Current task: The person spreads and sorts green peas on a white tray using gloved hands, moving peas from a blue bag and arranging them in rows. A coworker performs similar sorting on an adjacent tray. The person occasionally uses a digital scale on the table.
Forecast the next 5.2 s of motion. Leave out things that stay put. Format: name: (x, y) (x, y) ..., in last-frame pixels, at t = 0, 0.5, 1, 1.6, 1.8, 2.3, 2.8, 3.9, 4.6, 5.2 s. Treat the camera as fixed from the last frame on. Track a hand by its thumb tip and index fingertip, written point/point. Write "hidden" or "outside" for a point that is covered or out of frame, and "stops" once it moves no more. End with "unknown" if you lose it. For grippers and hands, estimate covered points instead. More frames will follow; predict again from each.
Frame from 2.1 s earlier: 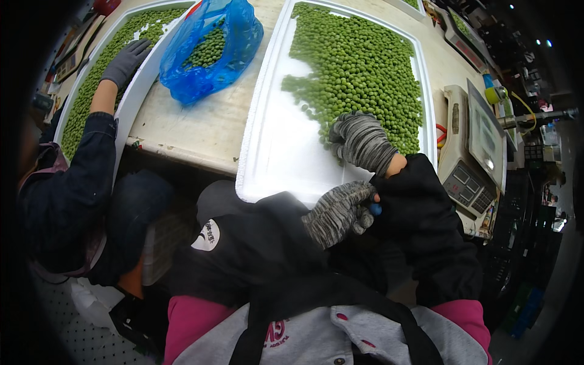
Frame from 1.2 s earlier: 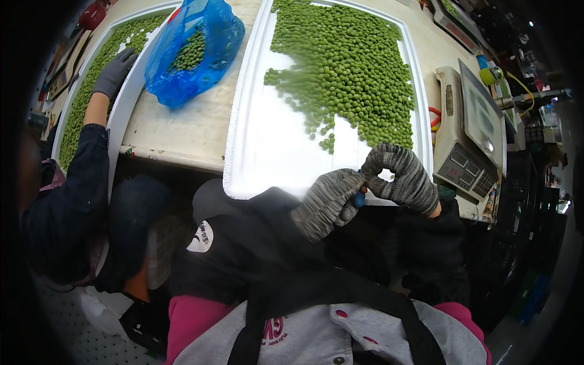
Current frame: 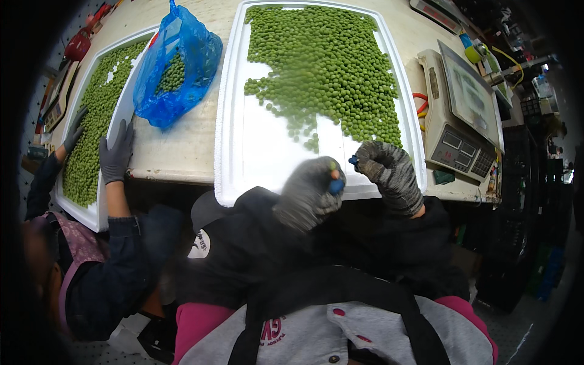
left hand: (325, 160)/(335, 171) (261, 134)/(277, 133) (286, 142)/(297, 136) (311, 153)/(315, 160) (305, 150)/(310, 154) (287, 144)/(292, 135) (271, 135)/(282, 131) (307, 147)/(310, 149) (319, 166)/(319, 158) (306, 151)/(307, 155)
right hand: (360, 165)/(355, 160) (354, 190)/(348, 177) (318, 148)/(323, 141) (320, 160)/(323, 152) (317, 163)/(320, 151) (344, 210)/(336, 204) (314, 135)/(317, 128) (316, 151)/(314, 141) (332, 161)/(327, 154) (362, 211)/(359, 204)

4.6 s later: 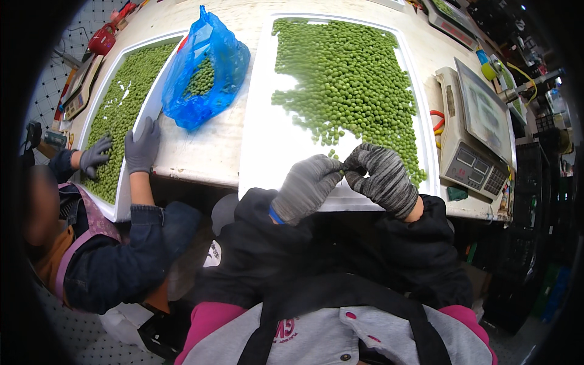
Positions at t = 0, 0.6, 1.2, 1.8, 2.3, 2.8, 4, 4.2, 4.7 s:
left hand: (339, 177)/(340, 169) (328, 162)/(328, 166) (320, 159)/(325, 162) (315, 157)/(324, 146) (318, 162)/(324, 148) (331, 165)/(336, 164) (340, 184)/(340, 190) (335, 168)/(339, 177) (332, 166)/(334, 179)
right hand: (352, 173)/(348, 166) (377, 222)/(374, 216) (383, 178)/(398, 155) (429, 182)/(430, 174) (369, 180)/(371, 174) (370, 168)/(369, 165) (353, 185)/(354, 176) (370, 209)/(370, 202) (419, 180)/(421, 175)

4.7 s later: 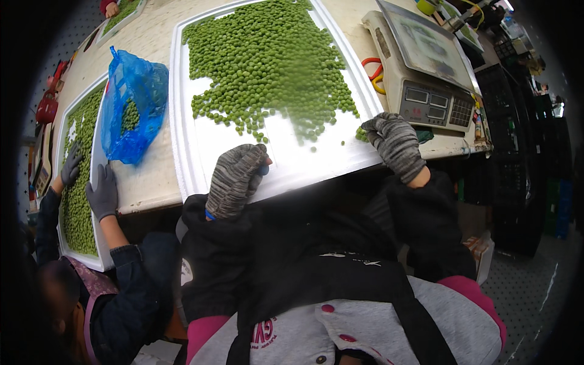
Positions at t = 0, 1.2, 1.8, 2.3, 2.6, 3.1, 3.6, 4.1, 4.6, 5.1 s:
pile of green peas: (269, 68) (269, 68) (269, 68) (278, 63) (273, 66) (286, 63) (291, 63) (308, 53) stops
left hand: (257, 151)/(266, 163) (200, 144)/(207, 138) (196, 101)/(184, 85) (299, 162)/(290, 138) (248, 119)/(246, 108) (251, 137)/(262, 132) (273, 118)/(272, 107) (277, 123)/(276, 119) (278, 121)/(274, 116) (316, 104)/(313, 103)
right hand: (368, 134)/(368, 128) (339, 100)/(336, 95) (376, 63)/(366, 58) (374, 63)/(363, 61) (370, 66)/(362, 62) (369, 67)/(361, 64) (374, 65)/(365, 63) (364, 75)/(354, 68) (341, 99)/(331, 94) (336, 107)/(327, 106)

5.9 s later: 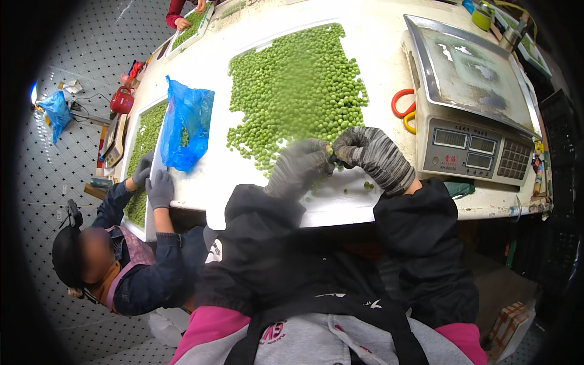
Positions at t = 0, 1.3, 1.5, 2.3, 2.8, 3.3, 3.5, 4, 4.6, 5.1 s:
pile of green peas: (297, 94) (293, 108) (293, 106) (299, 101) (300, 92) (300, 92) (300, 92) (302, 105) stops
left hand: (325, 152)/(328, 148) (298, 183)/(298, 173) (314, 192)/(315, 180) (309, 175)/(317, 161) (325, 120)/(330, 119) (322, 121)/(323, 120) (319, 118)/(319, 117) (308, 129)/(313, 110) (267, 197)/(275, 184) (254, 145)/(252, 127)
right hand: (340, 153)/(335, 149) (339, 247)/(337, 241) stops

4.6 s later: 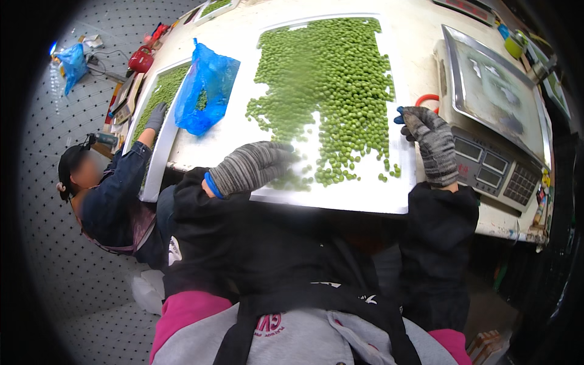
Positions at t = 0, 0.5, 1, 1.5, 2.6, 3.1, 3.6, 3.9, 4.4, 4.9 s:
left hand: (279, 171)/(289, 160) (273, 119)/(274, 101) (304, 114)/(304, 109) (297, 108)/(295, 106) (270, 106)/(277, 88) (263, 166)/(280, 153) (267, 123)/(269, 113) (276, 115)/(279, 114) (277, 118)/(277, 115) (276, 112)/(274, 110)
right hand: (407, 115)/(402, 113) (410, 117)/(405, 112) (404, 120)/(402, 113) (405, 118)/(401, 112) (407, 120)/(403, 112) (407, 120)/(403, 112) (407, 124)/(403, 116) (405, 125)/(403, 117) (399, 124)/(399, 118) (397, 123)/(396, 117)

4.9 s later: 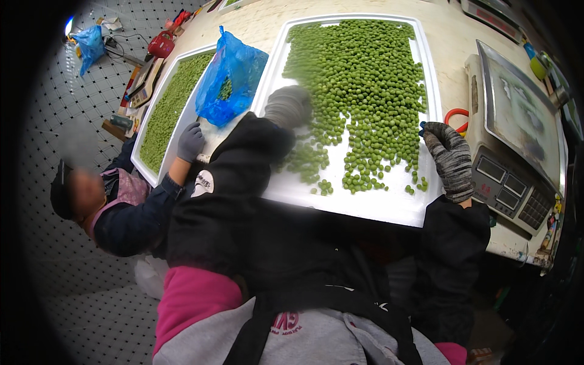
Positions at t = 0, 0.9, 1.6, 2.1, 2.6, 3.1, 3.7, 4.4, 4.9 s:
green pea: hidden hidden hidden hidden hidden hidden hidden (399, 153) (413, 148)
left hand: (304, 110)/(301, 107) (315, 108)/(315, 102) (315, 110)/(319, 103) (314, 113)/(311, 109) (308, 105)/(305, 103) (309, 109)/(307, 110) (365, 142)/(360, 144) (396, 153)/(392, 163) (393, 165)/(388, 171)
right hand: (428, 136)/(426, 128) (426, 135)/(425, 128) (425, 134)/(425, 128) (424, 135)/(424, 128) (423, 135)/(423, 127) (424, 135)/(423, 127) (388, 161)/(389, 139) (401, 162)/(397, 146) (415, 154)/(404, 143)

